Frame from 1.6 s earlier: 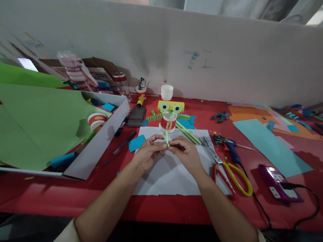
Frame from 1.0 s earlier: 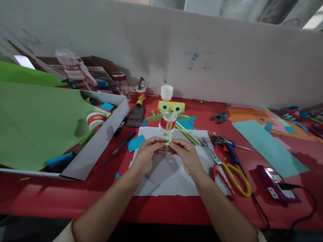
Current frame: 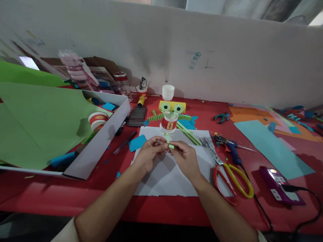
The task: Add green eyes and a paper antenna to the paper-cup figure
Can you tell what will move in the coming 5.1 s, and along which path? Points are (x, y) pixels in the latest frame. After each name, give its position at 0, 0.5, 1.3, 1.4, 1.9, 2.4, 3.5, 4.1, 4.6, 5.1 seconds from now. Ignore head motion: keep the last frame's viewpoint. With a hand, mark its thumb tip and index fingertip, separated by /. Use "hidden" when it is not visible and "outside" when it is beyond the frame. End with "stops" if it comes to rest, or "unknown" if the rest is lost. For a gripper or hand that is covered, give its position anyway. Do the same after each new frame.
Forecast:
right hand: (170, 148)/(166, 143) (170, 144)/(167, 143) (165, 150)/(165, 148) (166, 149)/(165, 147) (167, 148)/(167, 146) (169, 146)/(170, 149) (169, 147)/(169, 145) (172, 144)/(171, 145) (171, 144)/(171, 144) (169, 146)/(169, 145)

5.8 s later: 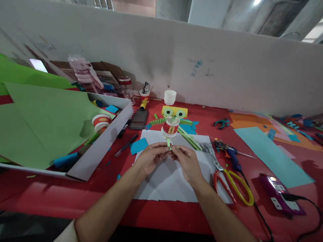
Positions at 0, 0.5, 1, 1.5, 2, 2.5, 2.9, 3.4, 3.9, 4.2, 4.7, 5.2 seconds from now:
left hand: (170, 149)/(170, 145) (170, 149)/(170, 145) (171, 150)/(169, 145) (172, 150)/(169, 141) (171, 149)/(169, 144) (172, 149)/(168, 145) (172, 148)/(170, 148) (170, 147)/(166, 148) (170, 147)/(165, 147) (171, 147)/(166, 147) (171, 147)/(167, 144) (163, 144)/(166, 142)
right hand: (172, 147)/(169, 149) (172, 147)/(170, 149) (168, 152)/(169, 151) (170, 153)/(170, 151) (171, 150)/(169, 151) (171, 149)/(169, 148) (172, 149)/(171, 148) (170, 151)/(169, 147) (169, 152)/(170, 146) (170, 151)/(171, 147) (171, 150)/(171, 147) (174, 148)/(173, 146)

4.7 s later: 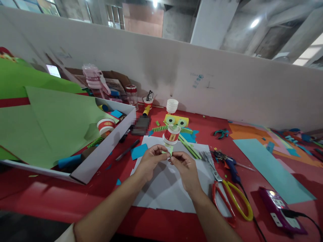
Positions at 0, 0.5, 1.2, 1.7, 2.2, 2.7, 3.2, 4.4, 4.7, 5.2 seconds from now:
left hand: (171, 154)/(167, 151) (163, 150)/(167, 149) (172, 156)/(168, 154) (172, 157)/(168, 154) (171, 155)/(168, 152) (172, 158)/(170, 154) (170, 156)/(166, 154) stops

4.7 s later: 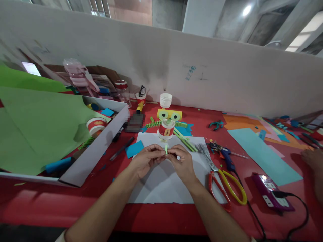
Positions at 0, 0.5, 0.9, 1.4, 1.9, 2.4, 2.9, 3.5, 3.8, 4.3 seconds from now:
left hand: (167, 153)/(162, 152) (166, 150)/(162, 150) (165, 152)/(163, 147) (166, 152)/(163, 149) (167, 151)/(163, 150) (166, 150)/(165, 143) (166, 152)/(166, 144) (166, 151)/(164, 147) (165, 151)/(161, 149) (165, 152)/(161, 150)

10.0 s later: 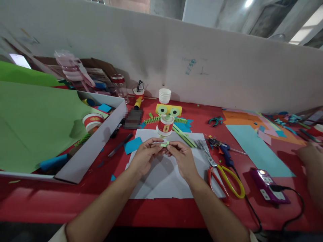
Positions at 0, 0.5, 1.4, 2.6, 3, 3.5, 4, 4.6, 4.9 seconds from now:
light green folded paper strips: (165, 144) (165, 145) (165, 142) (163, 152) (163, 152) (163, 145) (165, 147) (165, 143) (165, 146)
left hand: (164, 146)/(163, 141) (165, 147)/(162, 144) (166, 145)/(162, 142) (164, 154)/(160, 148) (165, 155)/(157, 150) (165, 147)/(165, 139) (167, 150)/(167, 144) (166, 146)/(162, 146) (164, 144)/(162, 145)
right hand: (167, 146)/(166, 146) (166, 147)/(166, 147) (167, 147)/(165, 144) (165, 153)/(162, 154) (165, 153)/(162, 156) (165, 148)/(163, 145) (168, 149)/(165, 149) (166, 147)/(166, 145) (167, 147)/(166, 145)

